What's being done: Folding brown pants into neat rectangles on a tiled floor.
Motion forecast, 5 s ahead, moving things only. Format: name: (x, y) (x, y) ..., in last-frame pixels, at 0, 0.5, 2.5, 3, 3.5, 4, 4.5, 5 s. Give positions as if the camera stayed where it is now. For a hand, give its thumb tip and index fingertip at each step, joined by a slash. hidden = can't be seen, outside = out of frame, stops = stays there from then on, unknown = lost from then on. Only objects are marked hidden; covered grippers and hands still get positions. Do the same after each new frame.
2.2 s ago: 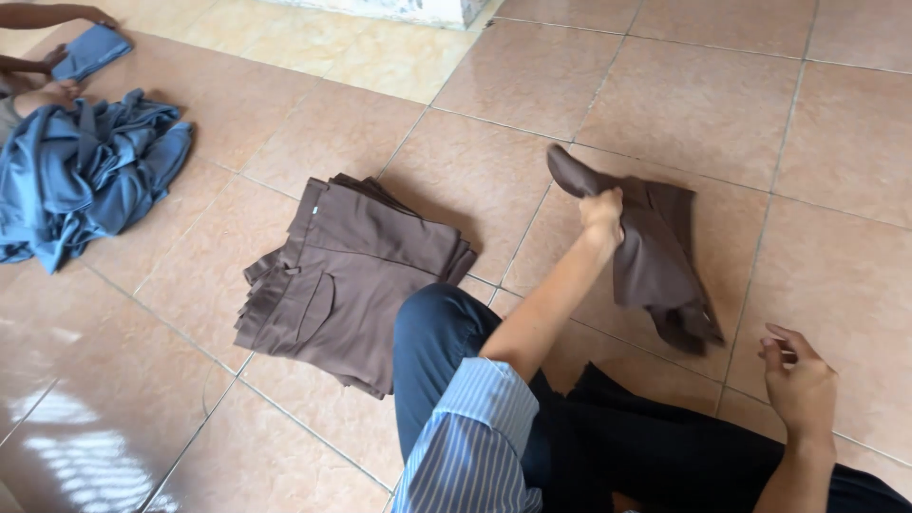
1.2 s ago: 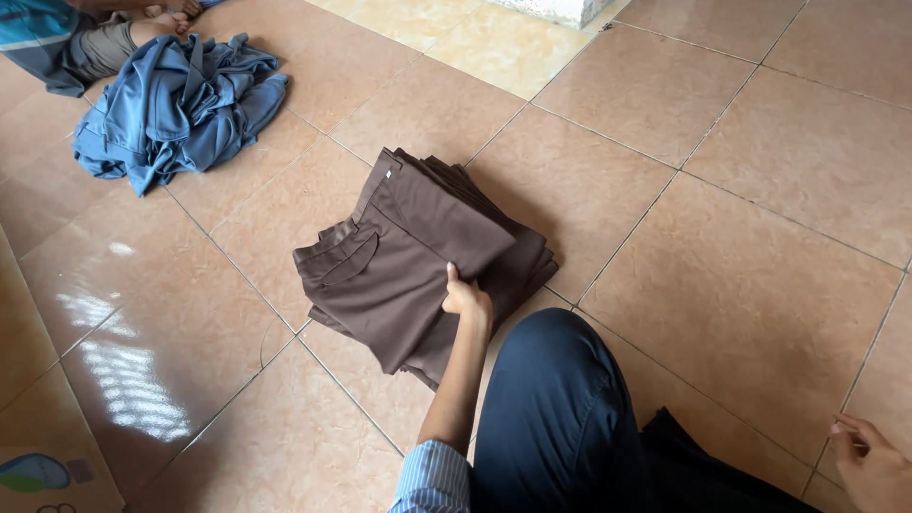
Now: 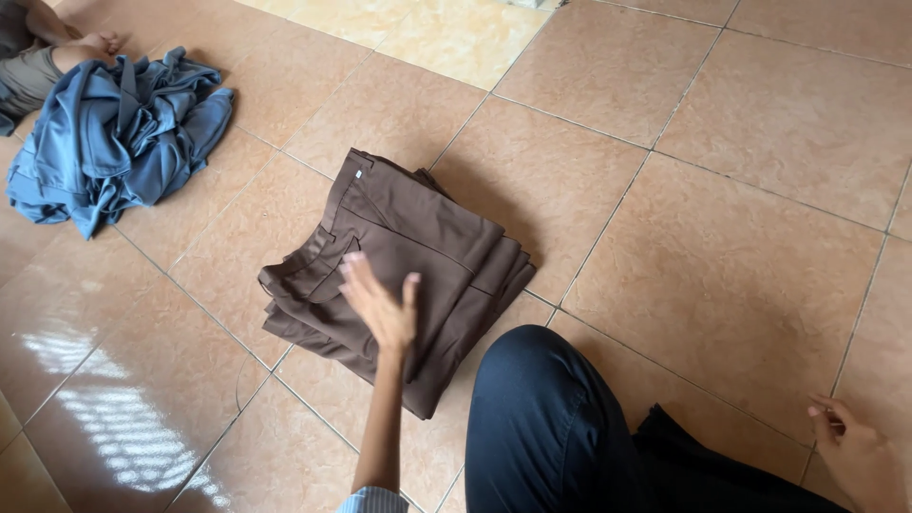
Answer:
brown pants: hidden hidden outside outside outside outside (905, 429) (842, 415)
left hand: (409, 276)/(353, 263) (471, 290)/(463, 268) unknown
right hand: (818, 415)/(818, 401) (809, 417)/(809, 402) outside outside (778, 372)/(787, 334) (897, 444)/(902, 438) (838, 447)/(882, 405) (802, 452)/(798, 414)

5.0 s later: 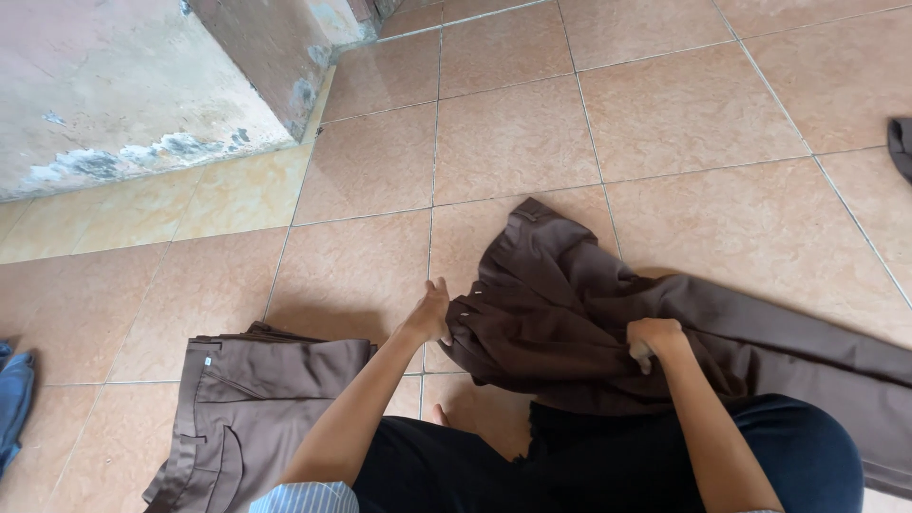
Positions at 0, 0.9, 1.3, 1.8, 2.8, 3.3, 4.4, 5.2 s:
brown pants: (641, 331) (645, 353) (645, 349) (643, 353) (648, 349) (611, 309) (595, 298) (596, 319)
left hand: (446, 348)/(439, 283) (487, 363)/(513, 331) (496, 341)/(493, 317) (500, 349)/(505, 318) (473, 286)/(483, 258) (371, 252)/(365, 226) (331, 258)/(322, 236) (321, 264)/(312, 244)
right hand: (650, 374)/(636, 347) (578, 315)/(592, 288) (590, 310)/(594, 310) (571, 311)/(580, 297) (583, 312)/(573, 284) (648, 279)/(658, 264) (753, 291)/(759, 270) (617, 348)/(630, 337)

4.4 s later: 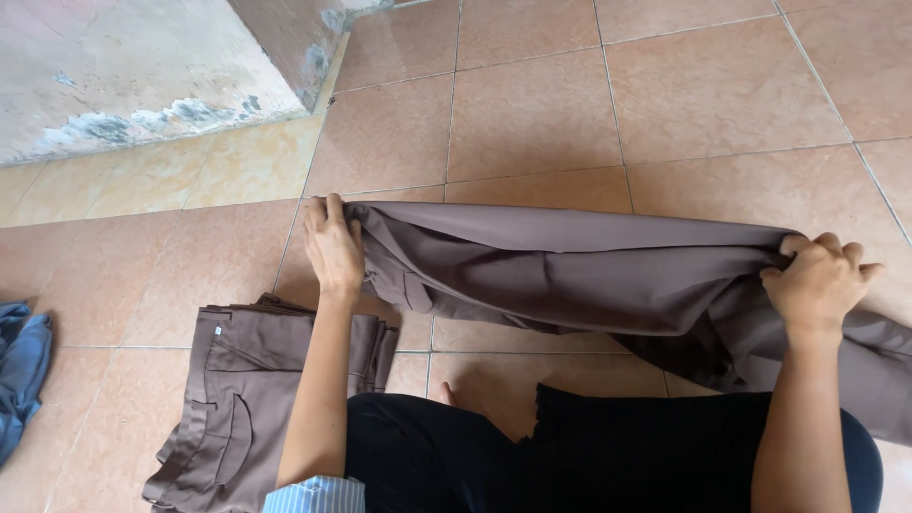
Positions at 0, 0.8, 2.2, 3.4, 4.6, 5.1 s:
brown pants: (613, 278) (611, 300) (610, 337) (633, 271) (617, 257) (614, 258)
left hand: (348, 228)/(340, 204) (338, 234)/(330, 213) (313, 243)/(318, 224) (403, 358)/(410, 328) (612, 319)/(591, 281) (612, 318)/(591, 281)
right hand: (776, 278)/(785, 257) (630, 331)/(645, 321) (858, 381)/(852, 344) (851, 315)/(869, 322) outside/(898, 271) outside

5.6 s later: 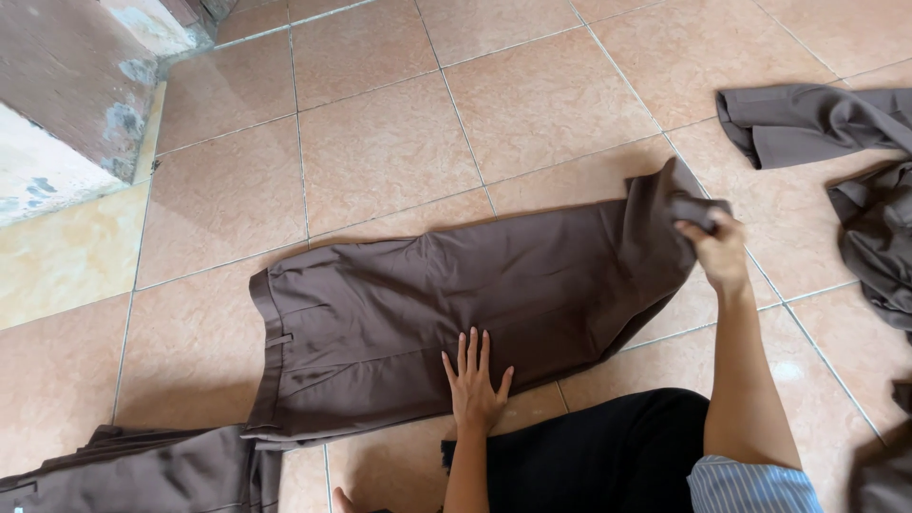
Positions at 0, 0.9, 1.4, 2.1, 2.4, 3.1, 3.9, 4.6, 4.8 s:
brown pants: (492, 306) (465, 306) (467, 308) (473, 305) (550, 286) (531, 297) stops
left hand: (510, 368)/(483, 333) (514, 365)/(484, 331) (513, 366)/(484, 332) (510, 363)/(486, 330) (511, 362)/(479, 327) (512, 364)/(478, 329) (461, 344)/(443, 317) (463, 348)/(441, 310) (432, 347)/(398, 317)
right hand: (682, 228)/(687, 214) (585, 298)/(565, 265) (566, 282)/(558, 269) (552, 258)/(550, 240) (859, 211)/(839, 226) (697, 288)/(714, 265) (540, 372)/(517, 334) (537, 374)/(513, 340) (533, 374)/(511, 340)

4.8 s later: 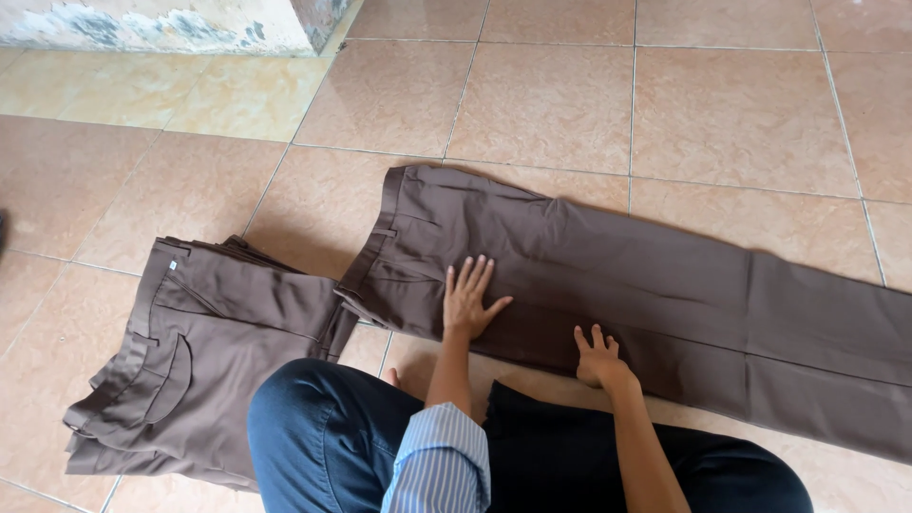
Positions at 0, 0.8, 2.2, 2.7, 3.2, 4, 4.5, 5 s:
brown pants: (620, 292) (620, 292) (620, 292) (638, 299) (629, 288) (550, 274) (581, 288) (664, 323)
left hand: (512, 301)/(492, 262) (407, 288)/(378, 282) (588, 328)/(568, 291) (588, 330)/(568, 295) (586, 334)/(567, 299) (563, 328)/(549, 294) (597, 363)/(601, 334) (665, 302)/(686, 301)
right hand: (590, 371)/(581, 332) (594, 364)/(585, 330) outside outside outside (700, 295)/(742, 288) (777, 301)/(805, 298) (814, 281)/(842, 258)

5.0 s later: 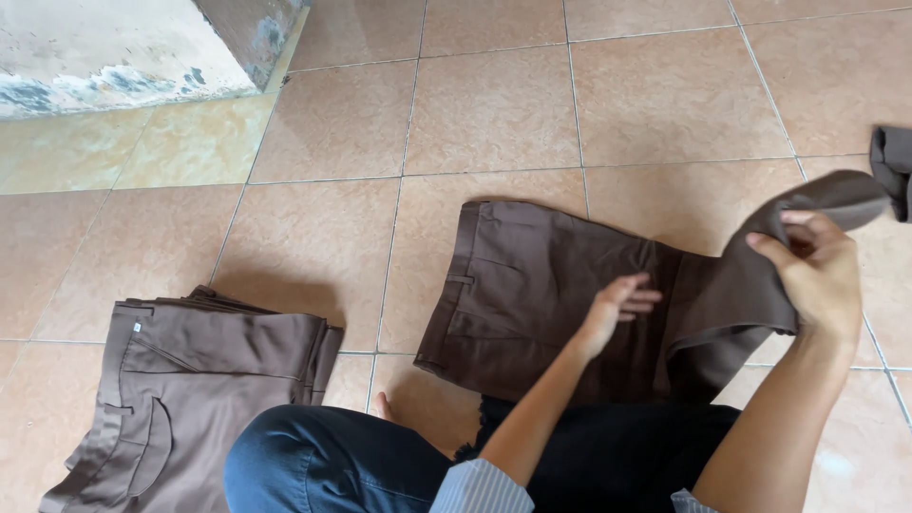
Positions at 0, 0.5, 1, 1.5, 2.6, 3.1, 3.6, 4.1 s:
brown pants: (627, 302) (565, 300) (552, 302) (574, 229) (533, 278) (535, 264) (448, 199) (206, 357)
left hand: (628, 282)/(648, 278) (525, 241)/(514, 220) (475, 277)/(449, 273) (464, 236)/(456, 218) (438, 306)/(398, 319) (495, 288)/(482, 323) (351, 182)/(372, 174) (189, 398)/(178, 413)
right hand: (755, 241)/(776, 217) (510, 288)/(511, 260) (644, 288)/(675, 283) (678, 240)/(677, 226) (594, 291)/(614, 276) (598, 289)/(607, 292) (475, 175)/(475, 163) (306, 370)/(307, 358)

